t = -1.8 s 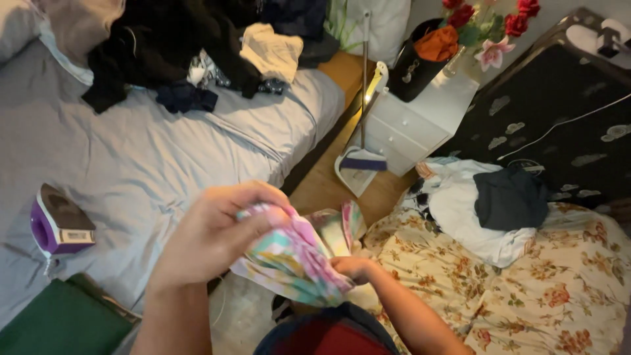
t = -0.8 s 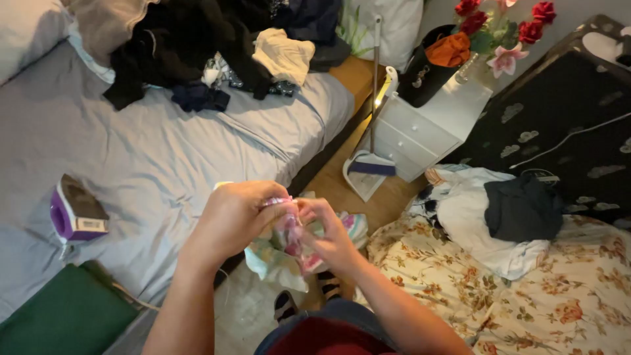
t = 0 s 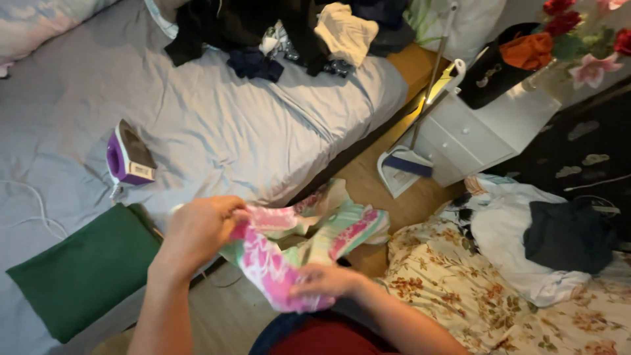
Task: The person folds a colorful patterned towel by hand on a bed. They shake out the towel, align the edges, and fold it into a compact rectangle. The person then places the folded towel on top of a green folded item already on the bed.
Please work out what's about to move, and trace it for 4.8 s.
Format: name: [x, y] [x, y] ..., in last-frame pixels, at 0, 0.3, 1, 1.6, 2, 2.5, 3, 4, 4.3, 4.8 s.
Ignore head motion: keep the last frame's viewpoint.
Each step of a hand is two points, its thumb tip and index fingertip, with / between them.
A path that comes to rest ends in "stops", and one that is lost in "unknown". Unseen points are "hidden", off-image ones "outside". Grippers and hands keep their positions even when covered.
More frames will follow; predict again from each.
pink, mint and yellow patterned cloth: [291, 247] [290, 250] [292, 233] [280, 251] [268, 231] [281, 225] [287, 224] [302, 240] [286, 246] [275, 247]
left hand: [240, 218]/[243, 210] [249, 250]/[261, 235] [271, 276]/[268, 268] [231, 241]/[231, 231] [175, 203]/[174, 193] [194, 192]/[191, 181] [200, 189]/[197, 178] [288, 273]/[280, 269] [268, 265]/[259, 266] [252, 263]/[253, 252]
right hand: [295, 289]/[294, 290] [303, 250]/[303, 243] [312, 268]/[308, 265] [335, 260]/[337, 257] [364, 235]/[364, 239] [385, 219]/[383, 219] [387, 220]/[388, 212] [300, 266]/[292, 267] [306, 274]/[293, 265] [316, 223]/[318, 221]

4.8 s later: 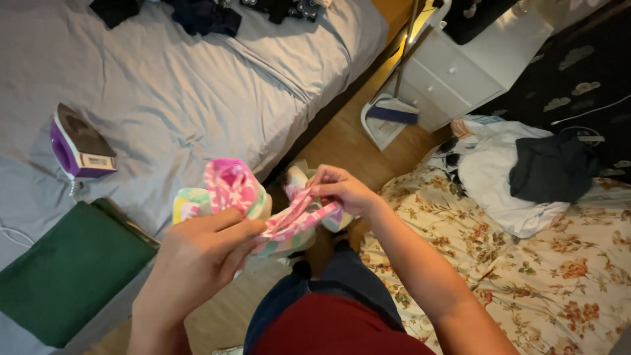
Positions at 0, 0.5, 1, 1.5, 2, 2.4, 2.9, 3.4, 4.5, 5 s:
pink, mint and yellow patterned cloth: [276, 219] [275, 201] [276, 210] [260, 217] [272, 206] [276, 200] [271, 198] [272, 200] [307, 206] [280, 204]
left hand: [255, 241]/[255, 229] [241, 213]/[246, 196] [266, 238]/[269, 220] [206, 228]/[203, 208] [155, 184]/[148, 181] [163, 166]/[155, 163] [157, 162]/[148, 157] [158, 164]/[154, 155] [294, 231]/[296, 221] [222, 200]/[223, 186]
right hand: [316, 188]/[317, 185] [323, 207]/[322, 202] [317, 210]/[309, 201] [320, 238]/[321, 228] [387, 190]/[388, 186] [411, 178]/[419, 164] [405, 189]/[413, 183] [399, 184]/[402, 176] [321, 240]/[306, 233] [341, 205]/[332, 210]

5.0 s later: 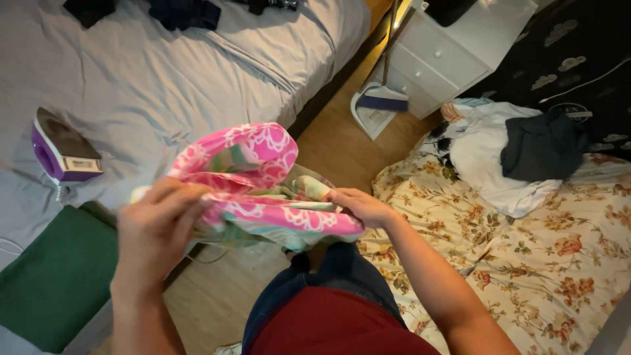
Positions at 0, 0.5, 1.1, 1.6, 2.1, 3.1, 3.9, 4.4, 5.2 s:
pink, mint and yellow patterned cloth: [266, 202] [264, 200] [262, 196] [277, 195] [259, 200] [270, 197] [263, 200] stops
left hand: [203, 201]/[203, 187] [225, 218]/[225, 201] [216, 205]/[216, 192] [212, 194]/[209, 184] [166, 181]/[159, 173] [180, 179]/[177, 171] [171, 178]/[167, 171] [175, 179]/[169, 173] [180, 185]/[174, 179]
right hand: [330, 200]/[323, 205] [307, 232]/[304, 228] [336, 209]/[338, 205] [385, 171]/[390, 166] [363, 189]/[365, 186] [370, 180]/[370, 170] [365, 195]/[362, 186] [363, 201]/[359, 191] [362, 206]/[372, 191]

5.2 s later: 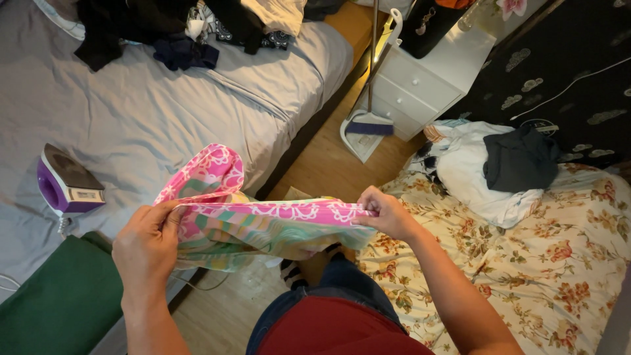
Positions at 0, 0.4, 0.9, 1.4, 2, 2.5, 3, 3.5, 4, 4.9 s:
pink, mint and yellow patterned cloth: [258, 222] [257, 223] [261, 223] [269, 221] [284, 221] [301, 225] [318, 225] [354, 186] [380, 167] [439, 142]
left hand: [180, 208]/[174, 203] [183, 207]/[177, 202] [188, 208]/[183, 203] [188, 208]/[185, 203] [263, 228]/[262, 205] [308, 261]/[306, 256] [270, 231]/[274, 223] [337, 183]/[342, 170] [372, 163]/[374, 152] [388, 97]/[391, 85]
right hand: [354, 220]/[363, 205] [354, 216]/[360, 212] [356, 206]/[357, 203] [365, 204]/[367, 201] [347, 223]/[347, 220] [324, 261]/[314, 257] [374, 190]/[377, 188] [402, 173]/[406, 168] [389, 194]/[373, 187] [538, 140]/[502, 144]

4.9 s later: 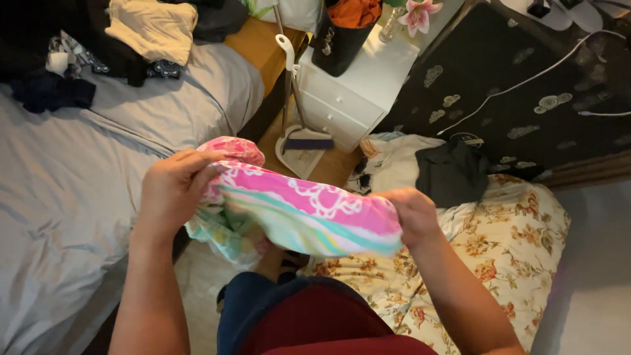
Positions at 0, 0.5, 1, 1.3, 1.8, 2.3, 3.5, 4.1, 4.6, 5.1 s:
pink, mint and yellow patterned cloth: [291, 209] [288, 207] [233, 212] [185, 226] [198, 244] [176, 247] [113, 264] [179, 237] [175, 218] [197, 212]
left hand: [219, 169]/[221, 156] [165, 216]/[154, 188] [57, 236]/[57, 227] [33, 261]/[27, 257] [73, 289]/[69, 285] outside [91, 295]/[80, 286] [169, 280]/[163, 282] [184, 255]/[157, 247] [143, 229]/[130, 222]
right hand: [398, 195]/[369, 198] [391, 180]/[384, 163] [360, 162]/[353, 148] [341, 177]/[338, 158] [310, 232]/[310, 214] [388, 171]/[389, 164] [165, 230]/[128, 229] [216, 222]/[206, 215] [188, 215]/[154, 192] [229, 221]/[188, 183]

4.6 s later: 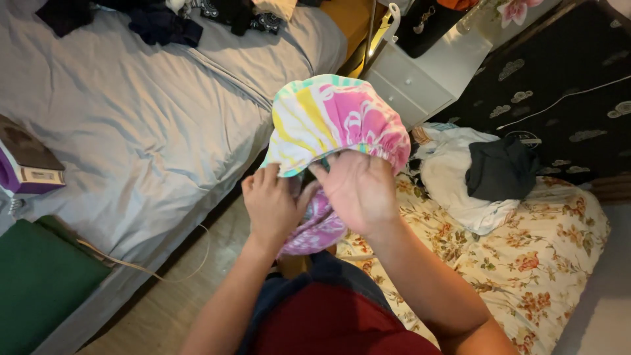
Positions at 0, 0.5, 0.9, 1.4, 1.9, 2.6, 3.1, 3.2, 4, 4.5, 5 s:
pink, mint and yellow patterned cloth: [330, 143] [346, 142] [369, 143] [372, 141] [333, 160] [325, 157] [308, 163] [296, 154] [264, 124] [239, 143] [240, 165]
left hand: [315, 185]/[291, 173] [258, 160]/[250, 152] [229, 193]/[226, 188] [238, 235]/[230, 226] [333, 207]/[331, 202] [337, 233]/[342, 218] [304, 169]/[307, 154] [295, 159]/[296, 144] [289, 151]/[287, 131] [262, 205]/[270, 141] [196, 191]/[182, 152]
right hand: [372, 134]/[330, 112] [438, 136]/[394, 99] [511, 114]/[472, 78] [483, 125]/[446, 90] [353, 173]/[347, 161] [353, 164]/[348, 148] [315, 185]/[312, 171] [306, 193]/[309, 180] [330, 242]/[336, 211] [328, 210]/[336, 181] [377, 194]/[370, 194]

